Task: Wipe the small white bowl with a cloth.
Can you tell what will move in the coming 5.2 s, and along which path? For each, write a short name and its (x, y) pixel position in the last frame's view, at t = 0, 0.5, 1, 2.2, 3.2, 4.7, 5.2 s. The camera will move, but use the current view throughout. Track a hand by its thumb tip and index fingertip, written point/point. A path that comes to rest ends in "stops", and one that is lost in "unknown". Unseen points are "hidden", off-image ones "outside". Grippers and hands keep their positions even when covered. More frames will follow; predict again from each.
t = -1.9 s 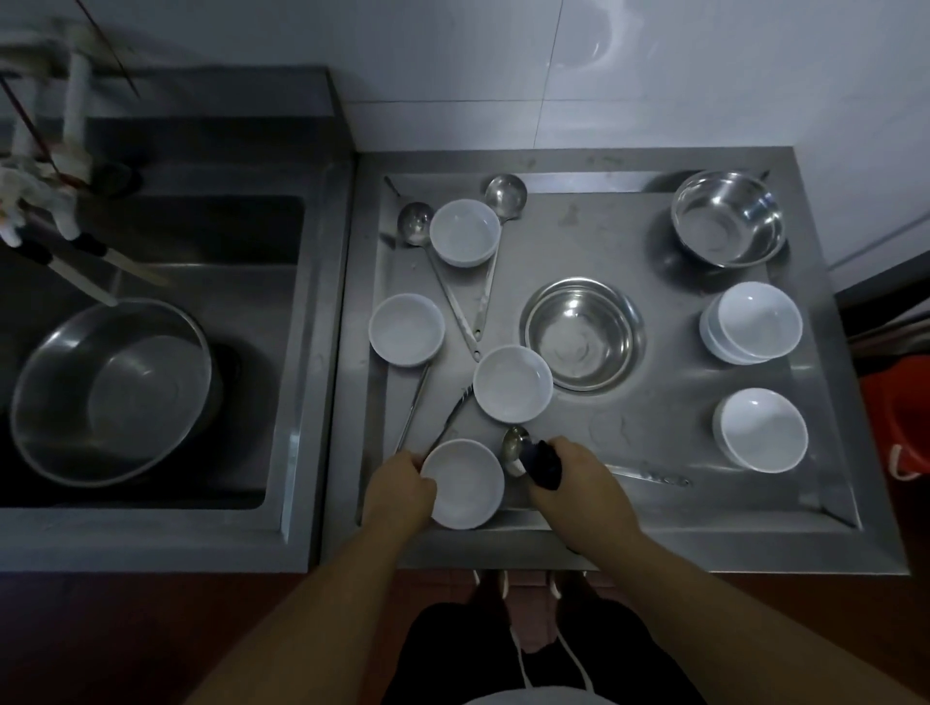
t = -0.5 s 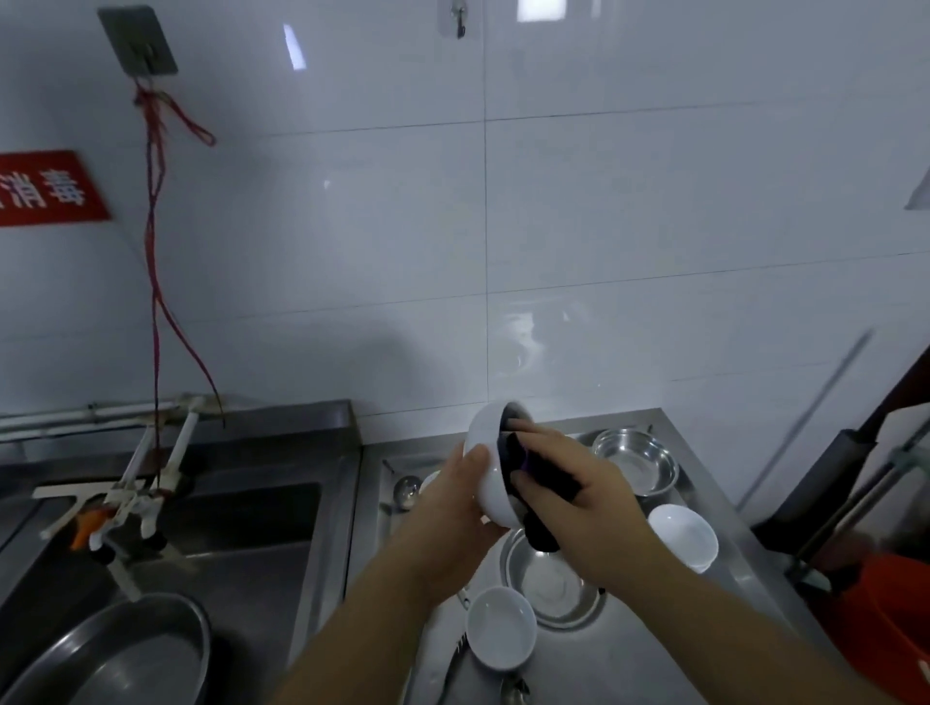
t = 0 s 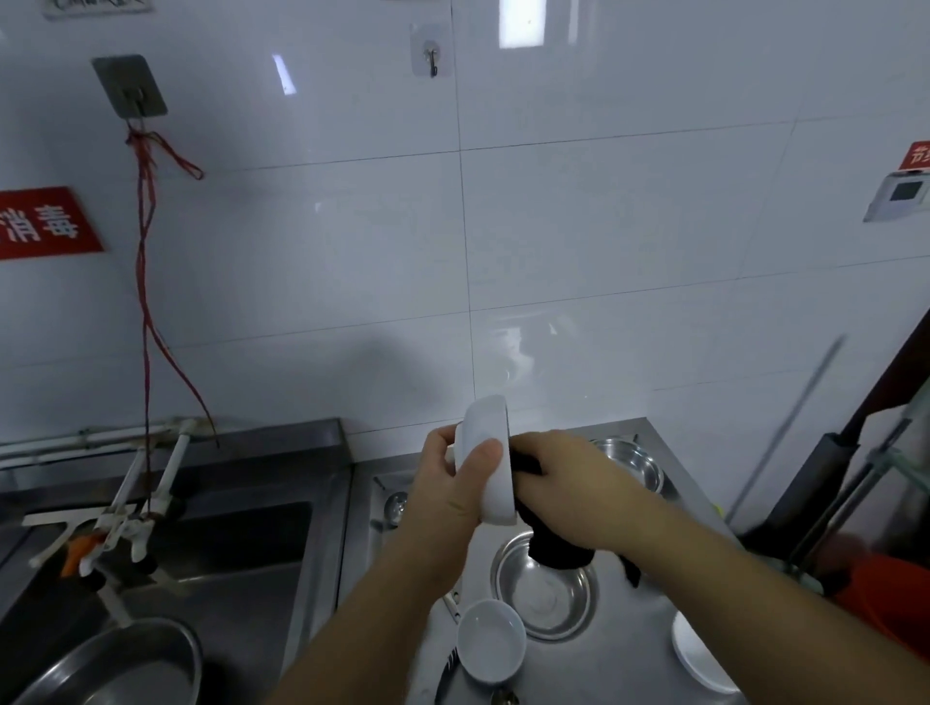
small white bowl: (487, 454) (482, 452) (480, 467) (500, 448) (498, 473) (504, 435) (492, 429)
dark cloth with purple patch: (549, 532) (543, 493) (547, 546) (556, 542) (515, 409) (528, 497) (530, 472)
left hand: (501, 451)/(484, 430) (496, 450)/(501, 436) (493, 462)/(478, 437) (452, 462)/(480, 449) (481, 462)/(497, 450) (485, 435)/(500, 426) (510, 468)/(505, 484)
right hand: (505, 467)/(493, 482) (523, 435)/(522, 440) (489, 463)/(481, 475) (554, 442)/(514, 454) (515, 390)/(501, 391) (537, 419)/(516, 429) (536, 416)/(521, 410)

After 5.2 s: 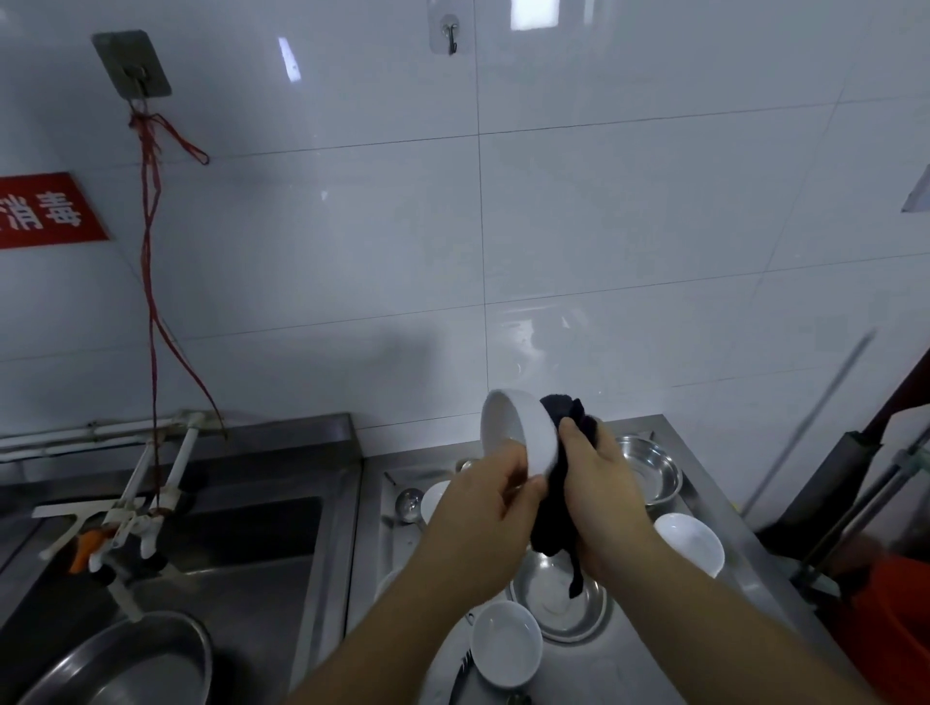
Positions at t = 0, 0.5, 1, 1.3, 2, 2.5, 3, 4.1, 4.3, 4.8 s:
small white bowl: (519, 433) (515, 466) (522, 485) (540, 500) (687, 523) (742, 541) (694, 534) stops
dark cloth with purple patch: (559, 480) (566, 538) (560, 565) (603, 551) (763, 561) (811, 556) (743, 528) (754, 520) (726, 518) (598, 596)
left hand: (538, 475)/(533, 492) (549, 512)/(554, 523) (470, 476)/(496, 465) (488, 487)/(502, 473) (641, 506)/(648, 498) (711, 539)/(707, 537) (663, 536)/(666, 530) (661, 549)/(648, 542) (647, 558)/(637, 553) (530, 647)/(518, 629)
right hand: (565, 420)/(549, 414) (544, 441)/(542, 452) (564, 451)/(530, 469) (581, 478)/(580, 476) (733, 521)/(739, 510) (780, 531)/(784, 510) (727, 526)/(730, 503) (739, 521)/(745, 513) (719, 525)/(719, 510) (604, 603)/(596, 594)

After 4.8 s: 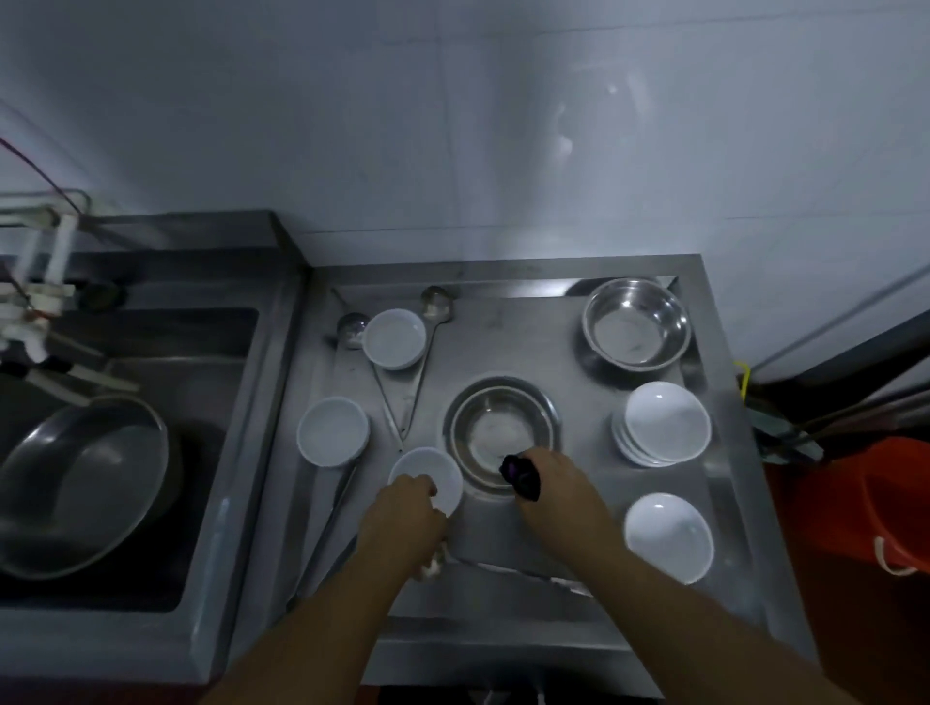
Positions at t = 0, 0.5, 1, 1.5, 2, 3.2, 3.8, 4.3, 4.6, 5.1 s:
small white bowl: (429, 478) (429, 478) (433, 486) (423, 437) (427, 399) (339, 426) (336, 386) (364, 379) (356, 383) (383, 404)
dark cloth with purple patch: (520, 475) (458, 497) (472, 482) (438, 447) (463, 433) (444, 509) (407, 397) (427, 487) (434, 382) (457, 538)
left hand: (433, 508)/(431, 484) (391, 474)/(391, 458) (402, 459)/(404, 466) (403, 428)/(398, 436) (410, 389)/(441, 385) (337, 441)/(420, 356) (322, 413)/(407, 323) (359, 377)/(417, 313) (358, 396)/(395, 305) (417, 478)/(399, 288)
right hand: (523, 485)/(520, 472) (462, 513)/(459, 487) (463, 483)/(473, 481) (452, 419)/(441, 405) (453, 423)/(436, 371) (384, 417)/(377, 439) (425, 329)/(399, 313) (374, 384)/(366, 388) (420, 314)/(391, 313) (396, 346)/(382, 384)

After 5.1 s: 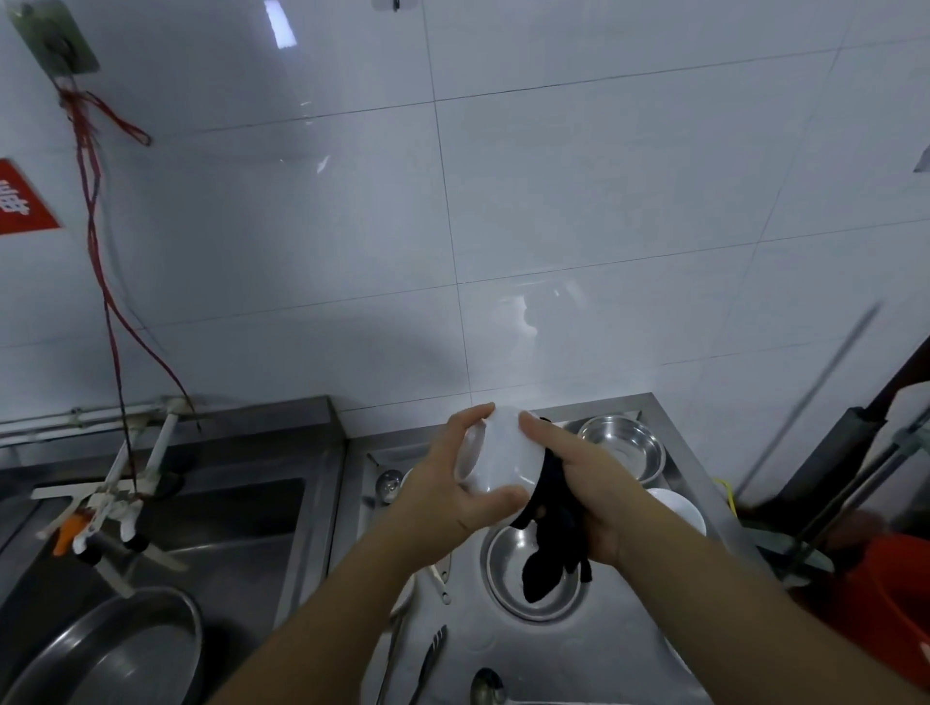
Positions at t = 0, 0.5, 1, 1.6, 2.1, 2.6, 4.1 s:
small white bowl: (501, 455) (515, 442) (484, 435) (499, 498) (519, 430) (508, 433) (500, 416)
dark cloth with purple patch: (554, 526) (558, 528) (555, 527) (492, 428) (548, 450) (548, 428) (544, 452)
left hand: (527, 492)/(489, 404) (481, 464)/(507, 460) (453, 430)/(470, 422) (497, 455)/(517, 430) (504, 437)/(518, 431) (500, 393)/(514, 384) (522, 466)/(534, 475)
right hand: (510, 418)/(493, 452) (557, 413)/(509, 446) (551, 450)/(532, 476) (488, 456)/(478, 422) (548, 382)/(509, 404) (535, 365)/(512, 374) (548, 410)/(532, 398)

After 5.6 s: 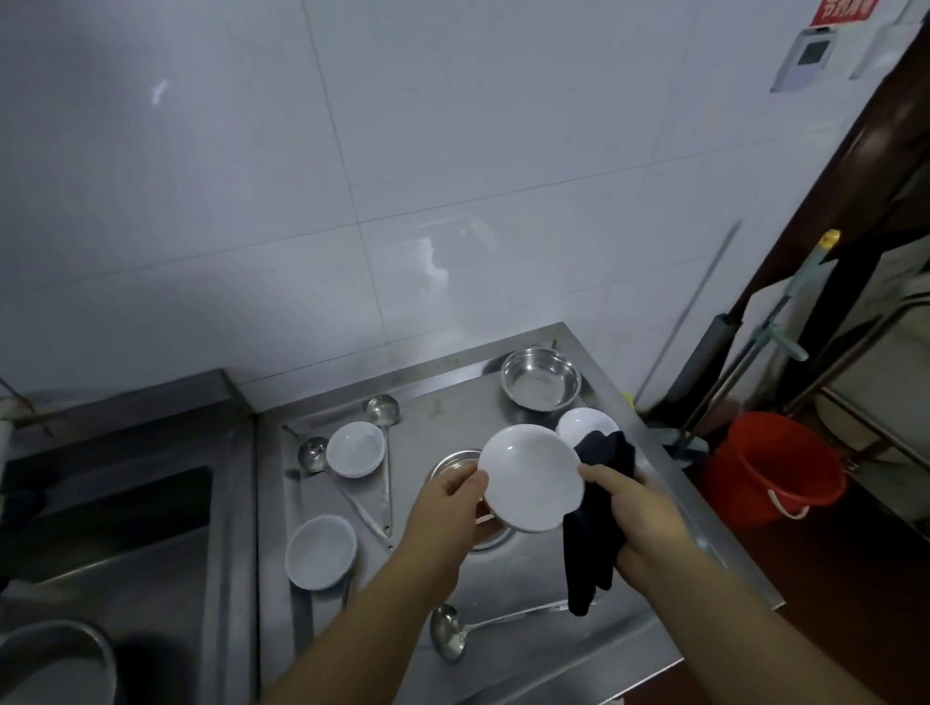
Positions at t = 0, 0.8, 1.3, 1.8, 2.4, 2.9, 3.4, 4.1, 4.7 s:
small white bowl: (530, 477) (664, 496) (642, 514) (633, 517) stops
dark cloth with purple patch: (594, 520) (721, 512) (690, 513) (679, 513) (680, 476) (549, 503) (403, 547) (394, 547) (371, 519)
left hand: (480, 474)/(493, 464) (635, 498)/(631, 494) (608, 522)/(607, 519) (598, 526)/(600, 520) (591, 530)/(578, 524) (464, 570)/(449, 557) (302, 625)/(304, 627) (290, 563)/(284, 562) (278, 553)/(265, 555)
right hand: (578, 472)/(582, 462) (692, 490)/(696, 467) (671, 502)/(674, 482) (660, 505)/(666, 485) (673, 487)/(672, 472) (564, 517)/(544, 504) (419, 561)/(406, 542) (404, 559)/(396, 540) (361, 511)/(367, 509)

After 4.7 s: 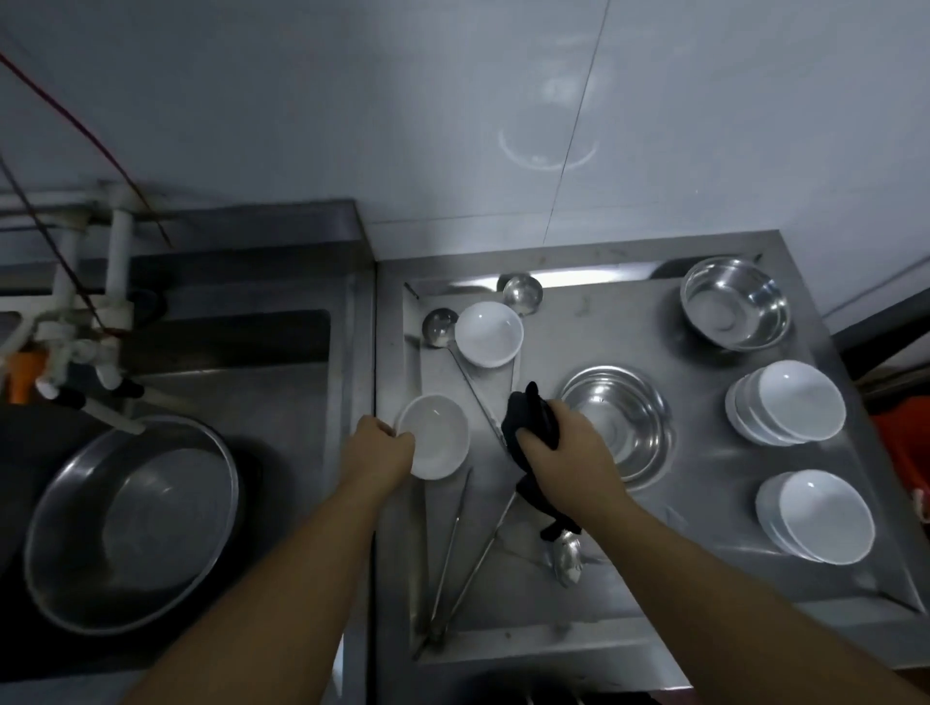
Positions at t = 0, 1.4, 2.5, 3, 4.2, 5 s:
small white bowl: (432, 436) (770, 380) (686, 385) (681, 392) (733, 336) (730, 449)
dark cloth with purple patch: (532, 443) (898, 371) (763, 418) (798, 499) (799, 481) (922, 329)
left hand: (407, 437)/(392, 435) (901, 336)/(782, 319) (841, 418)/(714, 320) (836, 412)/(702, 318) (664, 377)/(693, 372) (805, 389)/(796, 337)
right hand: (521, 431)/(527, 430) (860, 378)/(815, 370) (797, 314)/(763, 309) (753, 378)/(707, 363) outside/(749, 303) (900, 393)/(868, 318)

